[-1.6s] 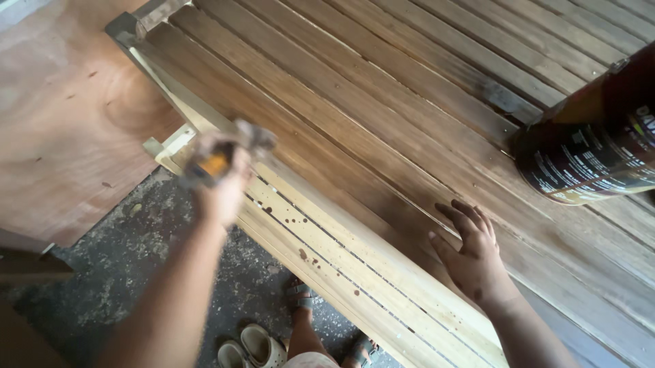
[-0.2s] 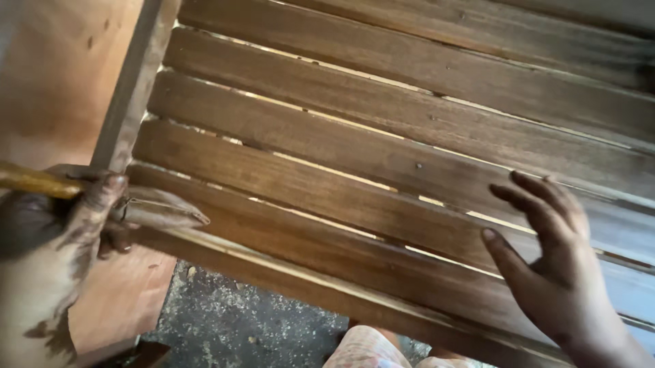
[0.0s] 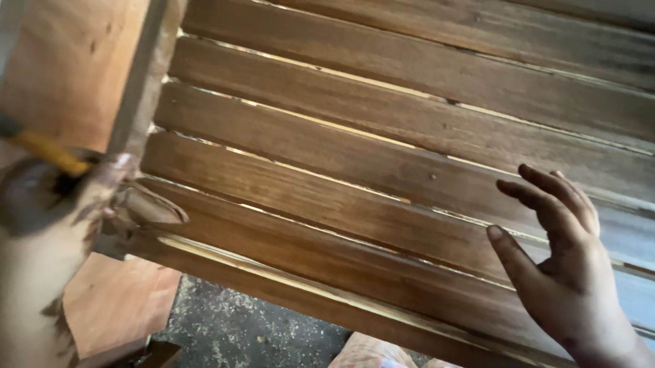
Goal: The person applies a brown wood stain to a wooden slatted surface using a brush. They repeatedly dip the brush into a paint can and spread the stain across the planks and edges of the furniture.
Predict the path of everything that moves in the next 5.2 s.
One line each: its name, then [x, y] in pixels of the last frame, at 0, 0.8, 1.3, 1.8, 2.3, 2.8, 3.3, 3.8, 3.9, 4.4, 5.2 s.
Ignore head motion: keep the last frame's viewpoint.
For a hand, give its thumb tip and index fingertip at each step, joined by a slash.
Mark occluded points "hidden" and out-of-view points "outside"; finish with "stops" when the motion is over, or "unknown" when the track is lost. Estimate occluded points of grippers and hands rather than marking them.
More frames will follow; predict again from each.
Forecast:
orange-handled paintbrush with cloth-wrapped head: [90, 176] [296, 206] [176, 168] [305, 196] [194, 176] [153, 160] [87, 175] [117, 173] [152, 168] [431, 242] [361, 213]
left hand: [122, 166]/[130, 176] [304, 226]/[279, 221] [201, 180]/[184, 182] [303, 210]/[278, 212] [213, 189]/[200, 196] [180, 171]/[149, 176] [137, 182]/[117, 191] [161, 176]/[139, 177] [181, 180]/[153, 183] [429, 253]/[400, 261] [385, 223]/[358, 235]
right hand: [491, 235]/[501, 186] [486, 243]/[489, 196] [474, 247]/[476, 198] [466, 247]/[468, 197] [459, 237]/[460, 188] [443, 232]/[442, 180] [432, 230]/[430, 181] [433, 229]/[433, 179] [441, 232]/[442, 182] [507, 254]/[508, 207] [582, 288]/[590, 238]

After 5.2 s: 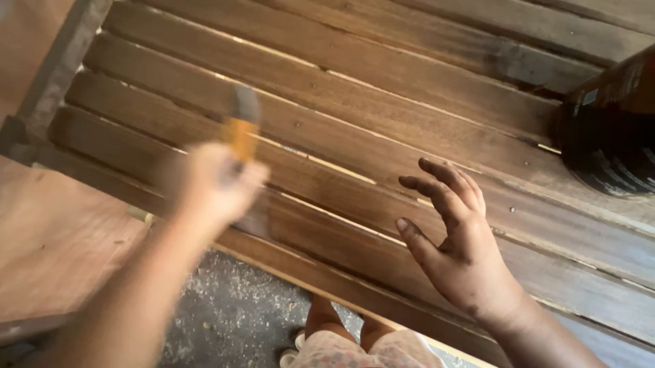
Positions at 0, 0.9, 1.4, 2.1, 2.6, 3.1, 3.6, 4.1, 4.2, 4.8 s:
orange-handled paintbrush with cloth-wrapped head: [242, 158] [248, 165] [137, 135] [139, 149] [370, 242] [128, 134] [243, 186] [490, 280] [515, 297] [416, 302]
left hand: [261, 169]/[241, 179] [260, 177]/[238, 194] [169, 149]/[148, 157] [158, 160]/[123, 168] [378, 253]/[347, 262] [178, 147]/[159, 162] [242, 218]/[218, 206] [517, 326]/[484, 310] [536, 348]/[519, 330] [399, 317]/[385, 300]
right hand: [401, 228]/[403, 182] [396, 226]/[399, 182] [377, 219]/[377, 174] [363, 217]/[363, 171] [409, 206]/[418, 161] [391, 213]/[398, 172] [412, 218]/[427, 180] [564, 292]/[600, 261] [591, 299]/[631, 270] [609, 322]/[647, 295]

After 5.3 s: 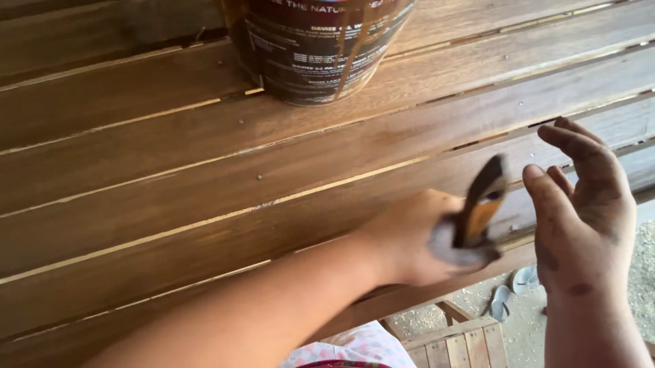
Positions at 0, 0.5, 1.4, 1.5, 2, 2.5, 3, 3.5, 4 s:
orange-handled paintbrush with cloth-wrapped head: [473, 225] [175, 320] [539, 197] [599, 174] [463, 231] [397, 217] [411, 233] [557, 200] outside
left hand: [490, 265]/[467, 252] [196, 363]/[208, 329] [532, 236]/[512, 230] [609, 207]/[585, 204] [507, 256]/[480, 246] [421, 262]/[439, 213] [450, 249]/[404, 240] [565, 219]/[544, 215] outside
right hand: [526, 180]/[546, 137] [380, 205]/[388, 163] [589, 178]/[613, 139] [636, 168]/outside outside [618, 181]/[648, 141] [616, 172]/[651, 132] outside outside

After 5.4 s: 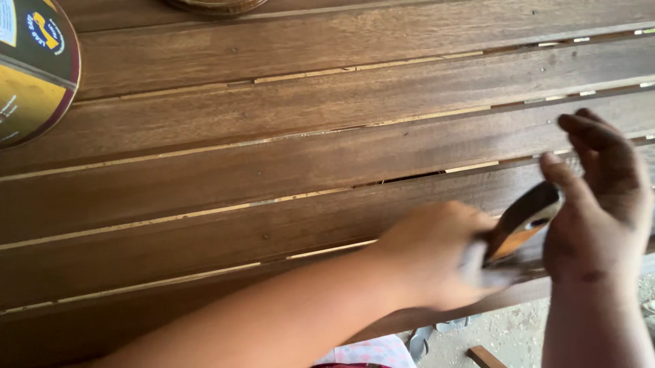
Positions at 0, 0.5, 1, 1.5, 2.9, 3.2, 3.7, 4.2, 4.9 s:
orange-handled paintbrush with cloth-wrapped head: [509, 240] [243, 298] [273, 294] [481, 166] outside outside [590, 124] [637, 140] outside
left hand: [501, 287]/[481, 268] [262, 335]/[255, 306] [260, 331]/[230, 317] [532, 164]/[522, 169] outside outside [617, 132]/[606, 138] outside outside
right hand: [546, 167]/[579, 123] [481, 161]/[510, 113] [512, 183]/[546, 138] [635, 141]/[654, 100] [570, 192]/[600, 146] [641, 224]/outside outside outside outside

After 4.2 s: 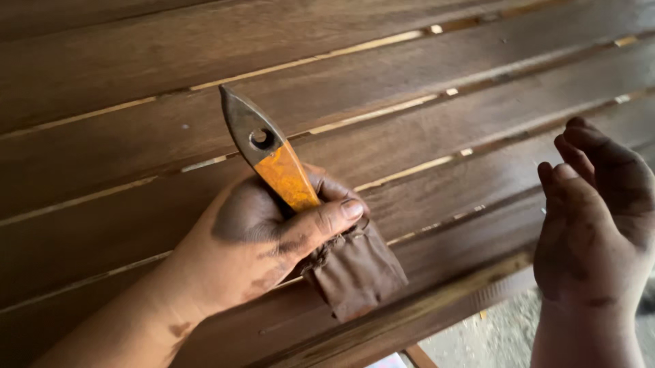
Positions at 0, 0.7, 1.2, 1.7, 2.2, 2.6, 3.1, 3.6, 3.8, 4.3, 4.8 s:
orange-handled paintbrush with cloth-wrapped head: [303, 202] [494, 134] outside outside outside [653, 154] [542, 204] outside outside [146, 199] outside
left hand: [350, 213]/[356, 213] [529, 147]/[536, 147] outside outside outside outside/[629, 162] [577, 229]/[557, 231] outside outside/[648, 174] [214, 216]/[201, 186] outside
right hand: [568, 180]/[595, 138] outside outside outside outside outside outside outside outside [626, 163]/outside [511, 160]/[539, 126]

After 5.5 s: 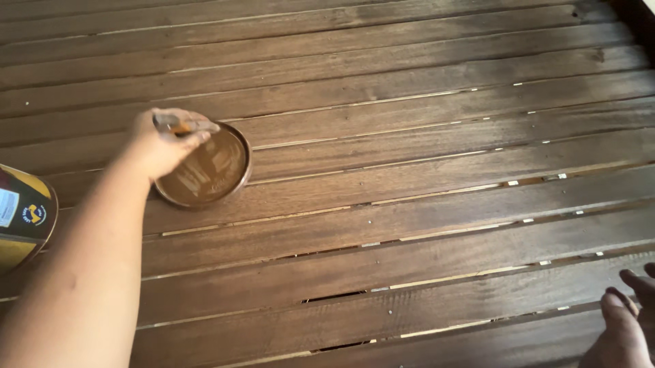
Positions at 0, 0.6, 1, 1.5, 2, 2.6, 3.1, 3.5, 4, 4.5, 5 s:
orange-handled paintbrush with cloth-wrapped head: [184, 128] [192, 142] [199, 191] [197, 226] [243, 201] [624, 298] outside outside [476, 358] [608, 356] [516, 348]
round paint can lid coated with brown stain: [203, 165] [210, 171] [219, 181] [211, 178] stops
left hand: [206, 136]/[207, 128] [218, 153]/[221, 140] [225, 203]/[235, 184] [218, 220]/[217, 198] [265, 195]/[264, 193] outside/[653, 326] outside outside outside outside/[596, 364] outside
right hand: [606, 297]/[637, 279] [614, 310]/[639, 281] [611, 310]/[637, 289] [601, 304]/[637, 289] outside outside outside outside outside outside outside

